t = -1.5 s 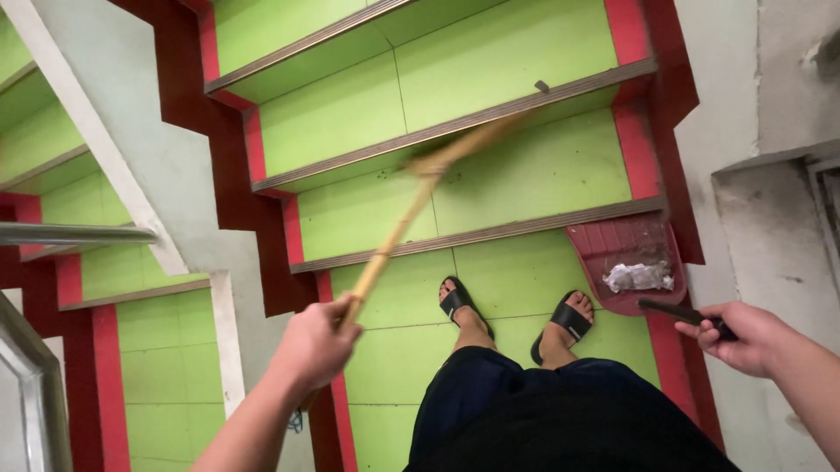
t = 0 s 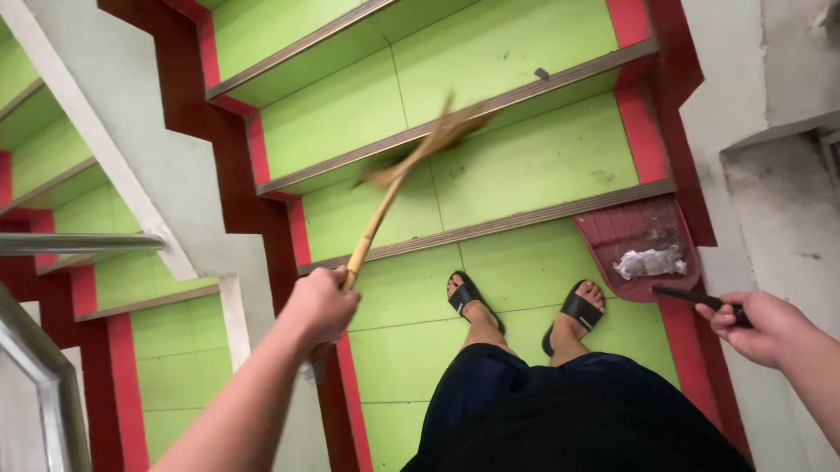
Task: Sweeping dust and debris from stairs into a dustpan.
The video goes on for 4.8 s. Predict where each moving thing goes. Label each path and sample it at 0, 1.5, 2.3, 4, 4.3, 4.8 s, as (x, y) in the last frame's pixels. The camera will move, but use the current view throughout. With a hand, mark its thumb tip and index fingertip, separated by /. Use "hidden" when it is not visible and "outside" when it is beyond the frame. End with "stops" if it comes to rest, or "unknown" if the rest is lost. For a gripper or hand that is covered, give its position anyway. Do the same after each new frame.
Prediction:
straw broom with bamboo handle: (390, 197) (427, 197) (502, 188) (339, 330) (321, 463) hidden
red dustpan with long black handle: (639, 253) (644, 251) (646, 250) (615, 266) (518, 228) (384, 269)
left hand: (356, 293)/(354, 273) (419, 240)/(414, 248) (364, 255)/(382, 230) (314, 426)/(316, 416) outside unknown
right hand: (726, 303)/(721, 305) (736, 304)/(727, 308) (734, 310)/(728, 316) (748, 405)/(755, 408) (705, 371)/(702, 360) (596, 355)/(592, 343)

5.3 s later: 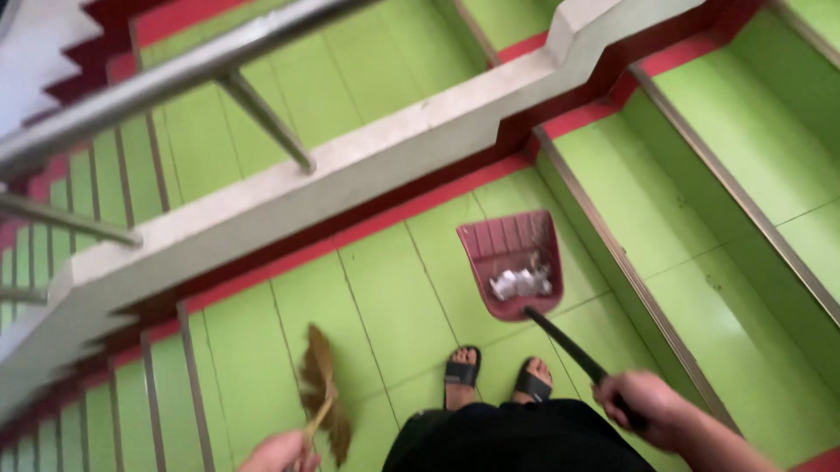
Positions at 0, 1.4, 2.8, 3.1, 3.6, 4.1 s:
straw broom with bamboo handle: hidden (254, 418) (519, 279) (424, 242) (343, 273) (511, 175)
red dustpan with long black handle: (514, 267) (555, 279) (595, 428) (595, 446) (603, 420) (602, 382)
right hand: (604, 400)/(605, 400) (609, 330)/(612, 337) outside outside outside (571, 463)/(557, 452)

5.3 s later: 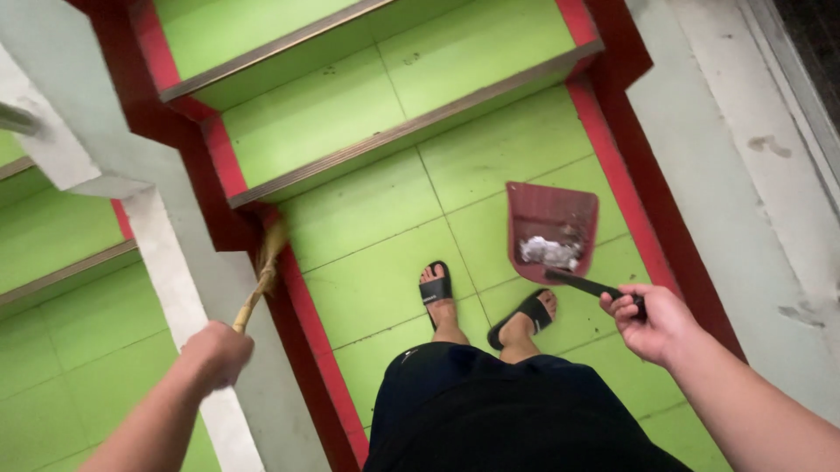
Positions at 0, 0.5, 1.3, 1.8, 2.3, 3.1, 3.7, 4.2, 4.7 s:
straw broom with bamboo handle: (261, 286) (461, 223) (403, 187) (446, 134) (618, 81) (549, 110) (589, 252) (657, 263) (369, 212)
red dustpan with long black handle: (551, 235) (614, 251) (665, 275) (658, 230) (693, 238) (671, 343) (684, 420) (662, 426) (656, 343)
left hand: (240, 343)/(237, 349) (450, 251)/(450, 261) (365, 232)/(351, 239) (417, 131)/(412, 130) (570, 86)/(570, 75) (462, 121)/(465, 113) (555, 256)/(547, 261) (579, 235)/(569, 228) (313, 249)/(308, 241)
right hand: (624, 289)/(614, 296) (694, 330)/(682, 335) (710, 343)/(698, 347) (706, 325)/(693, 328) (697, 340)/(681, 339) (674, 424)/(661, 421) outside outside (682, 443)/(663, 437)

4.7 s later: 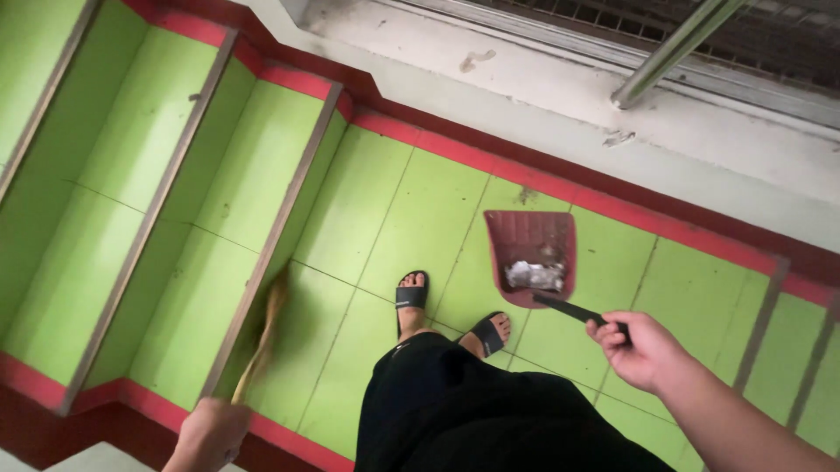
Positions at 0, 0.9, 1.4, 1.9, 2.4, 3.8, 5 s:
straw broom with bamboo handle: (260, 357) (451, 219) (211, 124) (204, 91) (290, 174) (464, 169) (286, 321)
red dustpan with long black handle: (532, 258) (598, 284) (503, 257) (419, 225) (461, 274) (528, 305) (551, 265)
left hand: (234, 427)/(226, 425) (366, 277)/(366, 273) outside/(20, 186) (151, 176)/(162, 147) (135, 234)/(179, 193) (303, 232)/(342, 189) (252, 315)/(248, 316)
right hand: (609, 318)/(599, 323) (643, 336)/(633, 338) (550, 300)/(544, 302) (489, 292)/(485, 298) (499, 328)/(491, 331) (568, 370)/(562, 372) (610, 343)/(599, 346)

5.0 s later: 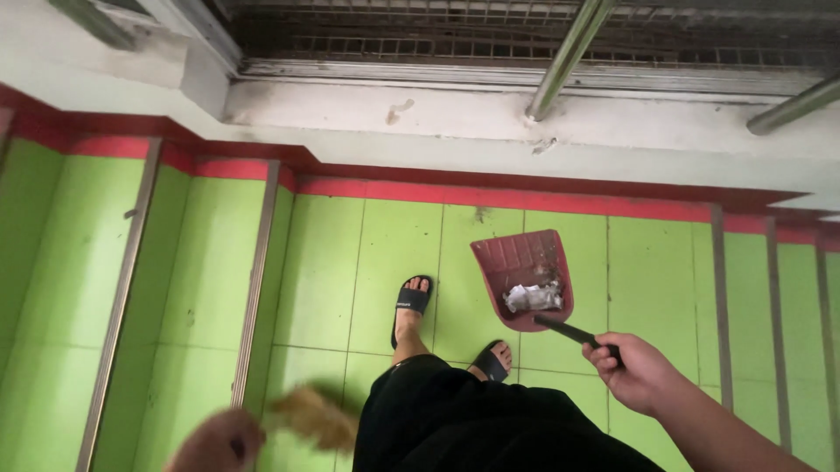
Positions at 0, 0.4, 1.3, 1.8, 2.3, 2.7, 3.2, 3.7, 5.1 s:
straw broom with bamboo handle: (286, 420) (275, 201) (390, 224) (512, 240) (336, 278) (449, 292) (445, 211) (320, 202) outside
red dustpan with long black handle: (525, 281) (523, 256) (525, 288) (575, 364) (576, 377) (602, 406) (606, 371) (533, 280) outside
left hand: (249, 426)/(245, 428) (238, 229)/(232, 248) (379, 233)/(370, 238) (432, 270)/(434, 258) (306, 300)/(296, 306) (425, 296)/(420, 305) (362, 238)/(348, 245) (308, 204)/(309, 202) (352, 414)/(357, 415)
right hand: (601, 338)/(592, 343) (582, 329)/(572, 333) (553, 387)/(542, 385) (591, 467)/(581, 466) outside outside (590, 469)/outside (517, 383)/(519, 389) outside

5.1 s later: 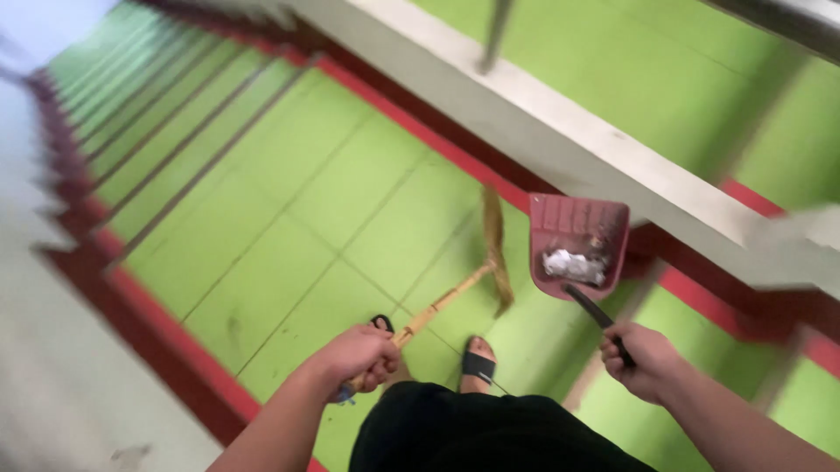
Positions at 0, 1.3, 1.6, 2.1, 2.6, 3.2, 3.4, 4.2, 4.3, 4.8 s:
straw broom with bamboo handle: (459, 291) (184, 296) (286, 242) (519, 285) (563, 291) (393, 149) (306, 147) (389, 152) (396, 165) (357, 231)
red dustpan with long black handle: (576, 248) (421, 228) (491, 239) (628, 291) (677, 313) (544, 214) (489, 173) (525, 202) (520, 201) (396, 164)
left hand: (394, 356)/(390, 353) (179, 334)/(181, 341) (260, 291)/(259, 296) (468, 296)/(464, 299) (521, 281)/(518, 285) (348, 164)/(350, 173) (274, 173)/(278, 180) (326, 181)/(320, 190) (326, 195)/(321, 205) (327, 265)/(327, 269)
right hand: (609, 330)/(610, 336) (482, 309)/(489, 313) (529, 335)/(535, 341) (611, 399)/(613, 405) (642, 420)/(642, 428) (560, 299)/(563, 306) (529, 251)/(533, 257) (542, 292)/(545, 300) (536, 286)/(539, 293) (455, 216)/(461, 220)

